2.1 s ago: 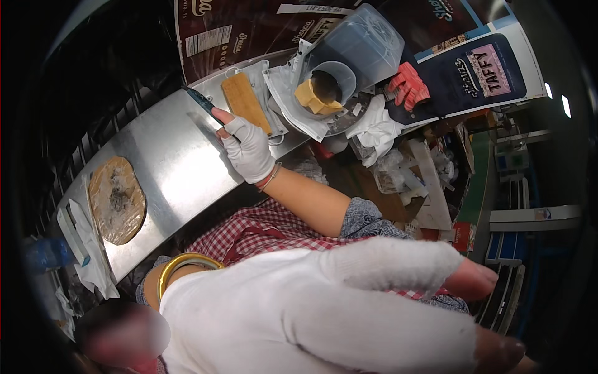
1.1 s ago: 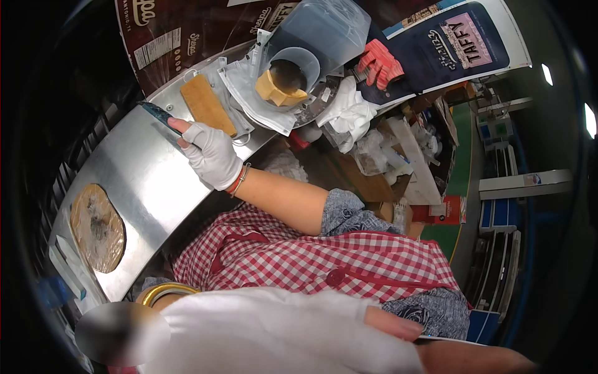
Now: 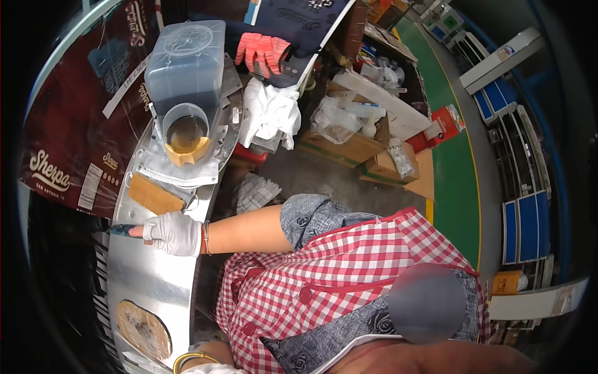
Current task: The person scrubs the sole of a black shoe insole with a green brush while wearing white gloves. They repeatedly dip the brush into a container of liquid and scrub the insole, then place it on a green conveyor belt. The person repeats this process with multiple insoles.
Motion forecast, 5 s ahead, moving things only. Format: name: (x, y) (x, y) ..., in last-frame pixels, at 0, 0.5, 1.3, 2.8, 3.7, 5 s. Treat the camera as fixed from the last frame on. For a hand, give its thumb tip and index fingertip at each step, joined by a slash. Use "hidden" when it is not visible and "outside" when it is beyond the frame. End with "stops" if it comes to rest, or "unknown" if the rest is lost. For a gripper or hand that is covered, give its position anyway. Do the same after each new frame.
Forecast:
right hand: (150, 243)/(135, 233) (149, 244)/(134, 235) (151, 242)/(133, 235) (208, 238)/(200, 237) (160, 252)/(157, 249) (149, 248)/(144, 245)

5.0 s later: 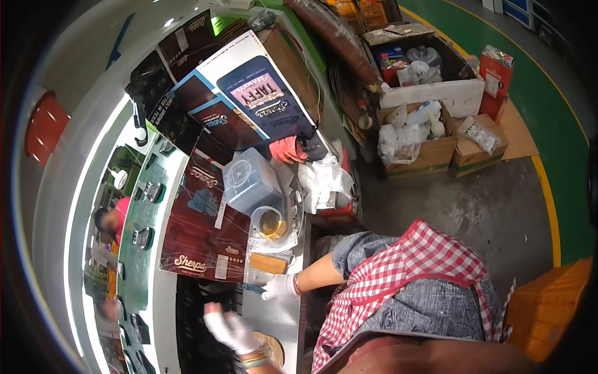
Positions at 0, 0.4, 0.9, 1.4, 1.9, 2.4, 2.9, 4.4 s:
green flat brush: (254, 288) (258, 293) (265, 284) (260, 271) (255, 245) (266, 220) (269, 221) (256, 302)
black shoe sole: (140, 328) (140, 328) (137, 351) (197, 342) (269, 309) (247, 305) (254, 296) (251, 306)
left hand: (240, 316)/(228, 309) (146, 334)/(138, 333) (147, 334)/(139, 335) (241, 344)/(216, 344) (273, 320)/(278, 308) (254, 318)/(257, 303) (256, 310)/(262, 294) (249, 326)/(258, 301)
right hand: (272, 298)/(269, 297) (274, 300)/(270, 298) (283, 297)/(278, 295) (285, 278)/(269, 283) (274, 245)/(264, 238) (262, 207)/(263, 206) (263, 209)/(265, 209) (248, 290)/(252, 294)

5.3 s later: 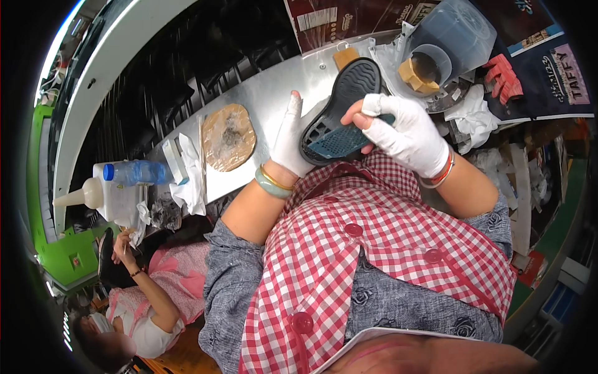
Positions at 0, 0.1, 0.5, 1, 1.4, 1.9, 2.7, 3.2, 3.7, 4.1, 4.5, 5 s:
green flat brush: (342, 139) (342, 141) (332, 144) (356, 145) (440, 67) (437, 76) (358, 91) (360, 89) (382, 53) (366, 87) (352, 107) (329, 137)
black shoe sole: (342, 110) (344, 115) (347, 151) (341, 151) (288, 68) (315, 116) (324, 73) (323, 69) (331, 82) (328, 80) (321, 79) (318, 96)
left hand: (290, 90)/(343, 101) (293, 89)/(346, 101) (310, 91)/(354, 115) (302, 84)/(343, 130) (265, 91)/(280, 72) (281, 131)/(309, 127) (292, 103)/(328, 88) (294, 108)/(324, 87) (302, 127)/(337, 107) (297, 118)/(330, 97) (283, 108)/(323, 93) (265, 111)/(313, 108)
right hand: (356, 118)/(347, 125) (355, 117)/(346, 125) (334, 121)/(328, 129) (368, 123)/(361, 130) (464, 63)/(451, 64) (453, 67)/(446, 67) (387, 76)/(368, 79) (387, 77)/(368, 77) (413, 46)/(394, 43) (393, 73)/(377, 76) (376, 90)/(360, 93) (349, 121)/(340, 124)

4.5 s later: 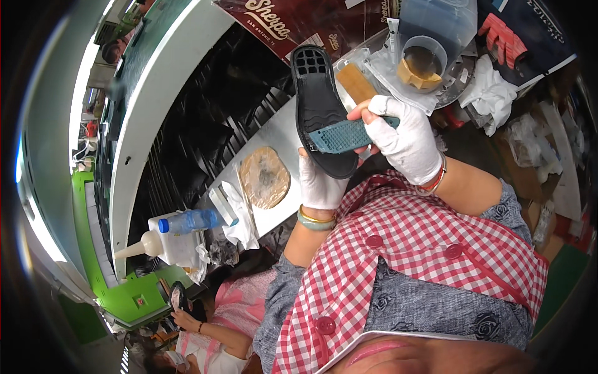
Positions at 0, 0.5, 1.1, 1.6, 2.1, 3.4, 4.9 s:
green flat brush: (348, 136) (338, 165) (297, 170) (304, 157) (326, 152) (327, 117) (385, 98)
black shoe sole: (321, 112) (332, 122) (327, 159) (321, 158) (317, 160) (302, 116) (308, 141)
left hand: (295, 149)/(329, 122) (286, 151)/(329, 135) (286, 148)/(311, 151) (281, 136)/(300, 152) (276, 133)/(292, 158) (269, 147)/(299, 119) (330, 157)/(293, 128)
right hand: (363, 113)/(352, 119) (351, 148)/(345, 152) (297, 152)/(297, 158) (305, 140)/(305, 146) (331, 133)/(330, 140) (355, 108)/(343, 102) (413, 83)/(401, 87)

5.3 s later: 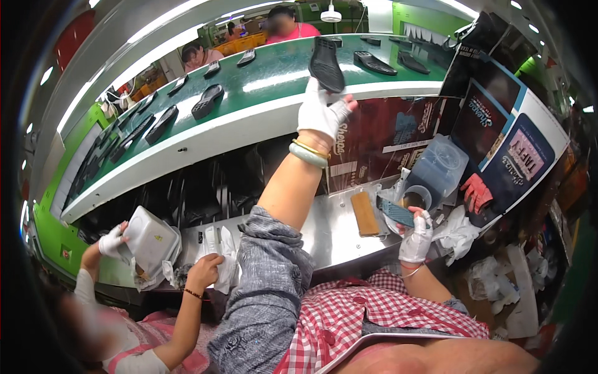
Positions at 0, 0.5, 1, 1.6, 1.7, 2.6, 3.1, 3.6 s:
green flat brush: (397, 212) (399, 221) (407, 218) (437, 207) (436, 207) (425, 208) (381, 232) (360, 240)
black shoe sole: (207, 101) (206, 112) (240, 85) (349, 220) (344, 227) (345, 237) (342, 236) (341, 231)
left hand: (325, 90)/(336, 86) (234, 95)/(219, 90) (248, 107)/(222, 96) (345, 245)/(346, 221) (338, 252)/(345, 229) (335, 238)/(350, 237) (317, 233)/(346, 234) (312, 232)/(340, 226)
right hand: (422, 214)/(413, 212) (421, 218)/(413, 214) (427, 214)/(421, 208) (452, 204)/(450, 202) (451, 200)/(449, 198) (434, 200)/(432, 200) (400, 218)/(391, 221) (372, 230)/(367, 234)

